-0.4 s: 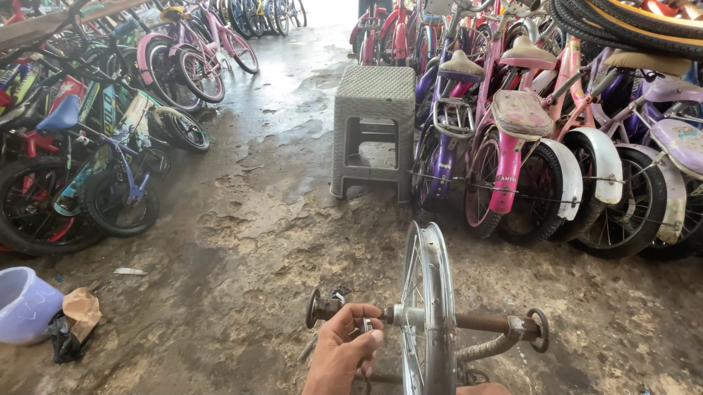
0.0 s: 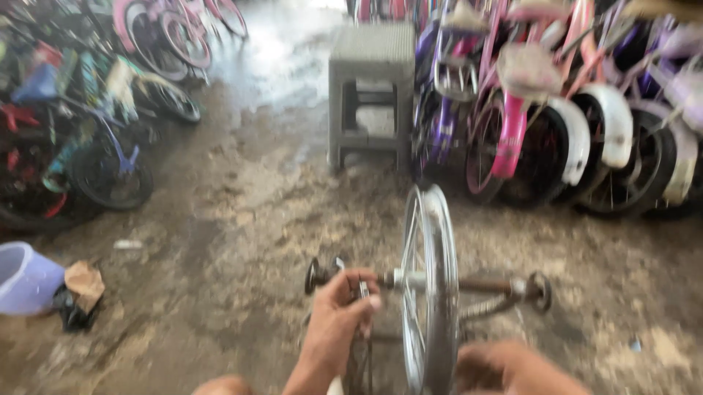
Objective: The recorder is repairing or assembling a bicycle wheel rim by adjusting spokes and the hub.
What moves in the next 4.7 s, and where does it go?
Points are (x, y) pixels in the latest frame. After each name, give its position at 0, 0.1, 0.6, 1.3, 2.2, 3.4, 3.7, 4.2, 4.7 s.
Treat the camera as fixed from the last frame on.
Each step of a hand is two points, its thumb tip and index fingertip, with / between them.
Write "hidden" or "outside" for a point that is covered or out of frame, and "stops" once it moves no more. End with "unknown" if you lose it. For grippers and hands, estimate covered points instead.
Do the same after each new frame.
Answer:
left hand: (376, 303)/(375, 282) (374, 300)/(371, 276) (368, 297)/(365, 271) (370, 297)/(365, 273) (375, 302)/(372, 276) (377, 303)/(375, 279) (376, 300)/(373, 277) (371, 300)/(369, 277) (367, 298)/(365, 274)

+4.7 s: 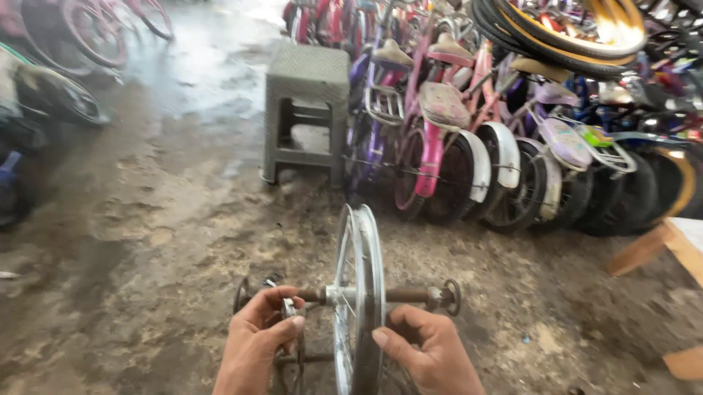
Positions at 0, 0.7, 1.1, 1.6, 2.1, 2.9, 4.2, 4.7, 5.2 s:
silver spoked bicycle wheel: (358, 298) (363, 300) (362, 303) (363, 301) (363, 300) (350, 299) (348, 310) stops
small round metal spoke wrench: (289, 308) (294, 313) (295, 314) (297, 316) (295, 311) hidden (317, 309) stops
left hand: (300, 322)/(299, 297) (306, 325)/(302, 301) (305, 326)/(302, 302) (306, 328)/(301, 303) (307, 324)/(303, 298) (342, 312)/(344, 314) (333, 320)/(323, 285) (338, 317)/(320, 279) (337, 319)/(326, 283)
right hand: (380, 335)/(382, 338) (386, 339)/(385, 338) (398, 329)/(385, 334) (415, 317)/(402, 333) (416, 314)/(395, 333) outside (369, 340)/(365, 318) (357, 389)/(356, 360) (366, 348)/(362, 322)

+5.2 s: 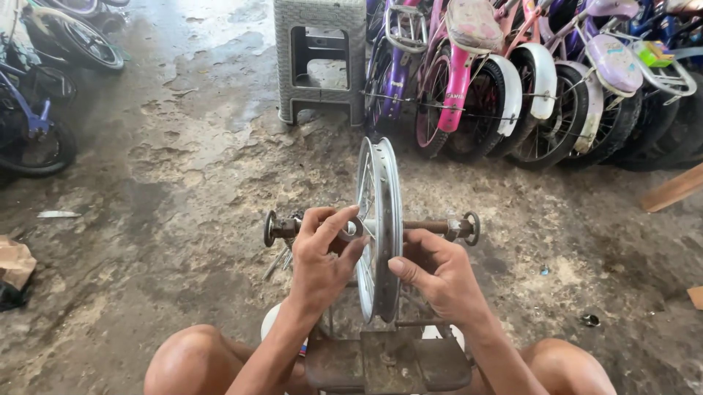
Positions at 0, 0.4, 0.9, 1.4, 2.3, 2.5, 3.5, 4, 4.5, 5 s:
small round metal spoke wrench: (350, 228) (357, 229) (352, 219) (348, 218) (360, 224) (362, 224) (367, 232) hidden hidden hidden
left hand: (366, 240)/(355, 207) (367, 243)/(356, 207) (362, 230)/(358, 200) (359, 232)/(347, 203) (378, 236)/(361, 205) (378, 237)/(361, 205) (379, 243)/(375, 211) (385, 244)/(383, 212) (375, 239)/(381, 217) (368, 236)/(379, 208)
right hand: (394, 264)/(389, 243) (397, 277)/(390, 270) (392, 281)/(391, 272) (389, 274)/(397, 209) (399, 234)/(400, 210) (400, 227)/(395, 207) (404, 223)/(386, 215) (407, 224)/(389, 215) (398, 228)/(390, 214) (399, 230)/(389, 239)

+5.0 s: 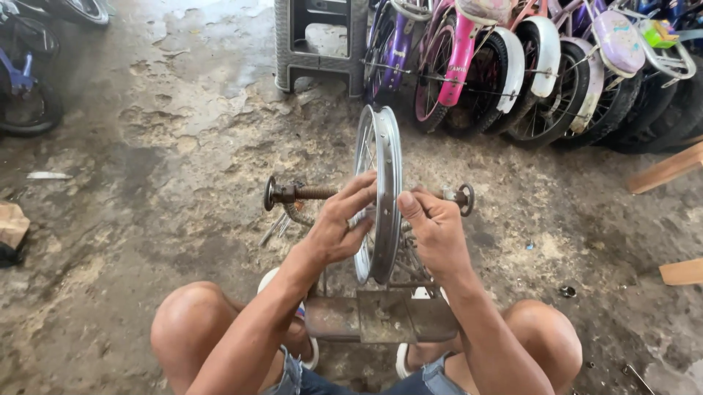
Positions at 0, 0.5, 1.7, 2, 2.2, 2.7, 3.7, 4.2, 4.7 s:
small round metal spoke wrench: hidden (364, 189) (367, 192) (360, 169) (362, 179) (364, 194) (369, 192) stops
left hand: (369, 204)/(382, 176) (361, 190)/(364, 179) (375, 208)/(376, 182) (373, 185)/(364, 151) (372, 190)/(366, 155) (373, 205)/(371, 169) (381, 207)/(375, 174) stops
right hand: (402, 198)/(390, 208) (390, 205)/(389, 194) (394, 205)/(395, 201) (405, 191)/(398, 180) (387, 200)/(390, 197) (391, 219)/(381, 179) (395, 220)/(385, 180) (400, 220)/(390, 179) (393, 219)/(385, 185)

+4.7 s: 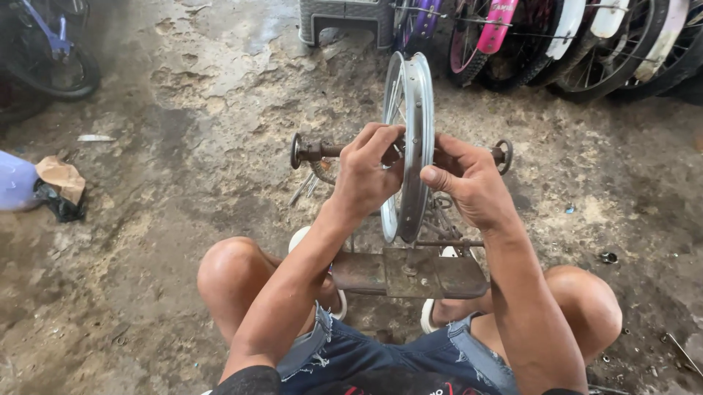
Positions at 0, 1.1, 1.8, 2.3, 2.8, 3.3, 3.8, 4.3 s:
silver spoked bicycle wheel: (409, 148) (410, 149) (402, 146) (402, 148) (394, 140) (401, 150) stops
small round metal spoke wrench: (399, 146) hidden hidden (382, 115) (381, 114) (390, 125) hidden hidden
left hand: (409, 158)/(401, 128) (408, 163)/(409, 130) (399, 133)/(406, 133) (384, 120)/(386, 117) (389, 128)/(380, 98) (400, 136)/(394, 102) (395, 133)/(398, 107) (397, 139)/(394, 124)
right hand: (425, 174)/(416, 138) (434, 179)/(412, 128) (417, 171)/(413, 153) (416, 168)/(417, 149) (399, 207)/(396, 196) (421, 129)/(418, 112) (420, 131)/(420, 113) (422, 131)/(408, 116)

